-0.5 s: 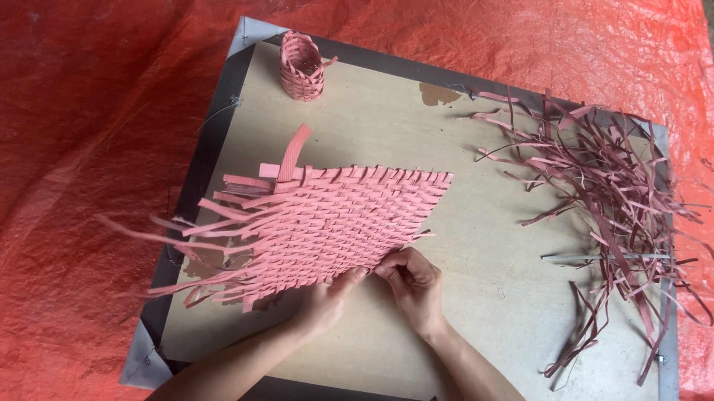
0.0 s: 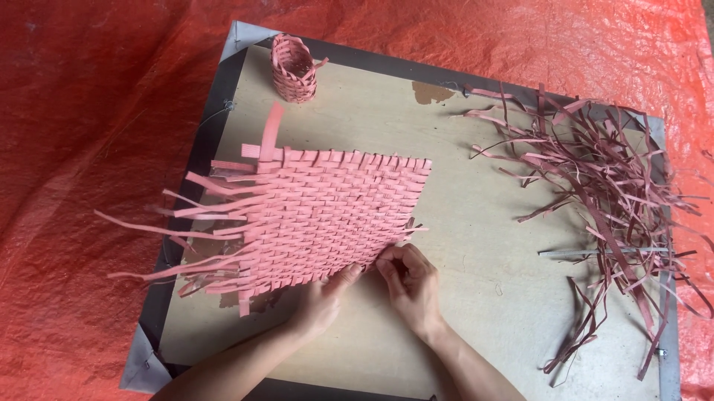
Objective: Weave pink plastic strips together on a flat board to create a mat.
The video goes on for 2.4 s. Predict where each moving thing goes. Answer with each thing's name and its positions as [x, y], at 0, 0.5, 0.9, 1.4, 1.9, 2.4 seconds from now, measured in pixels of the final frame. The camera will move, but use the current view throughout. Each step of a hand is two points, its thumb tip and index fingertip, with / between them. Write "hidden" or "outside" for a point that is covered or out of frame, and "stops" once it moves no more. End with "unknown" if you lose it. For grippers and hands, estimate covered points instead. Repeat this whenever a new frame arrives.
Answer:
pink woven mat: [325, 218] [328, 216] [325, 207] [332, 208] [324, 212] [332, 204]
left hand: [356, 269]/[360, 258] [356, 270]/[357, 286] [356, 267]/[368, 259] [356, 267]/[365, 250] [354, 268]/[363, 253] [355, 265]/[346, 231]

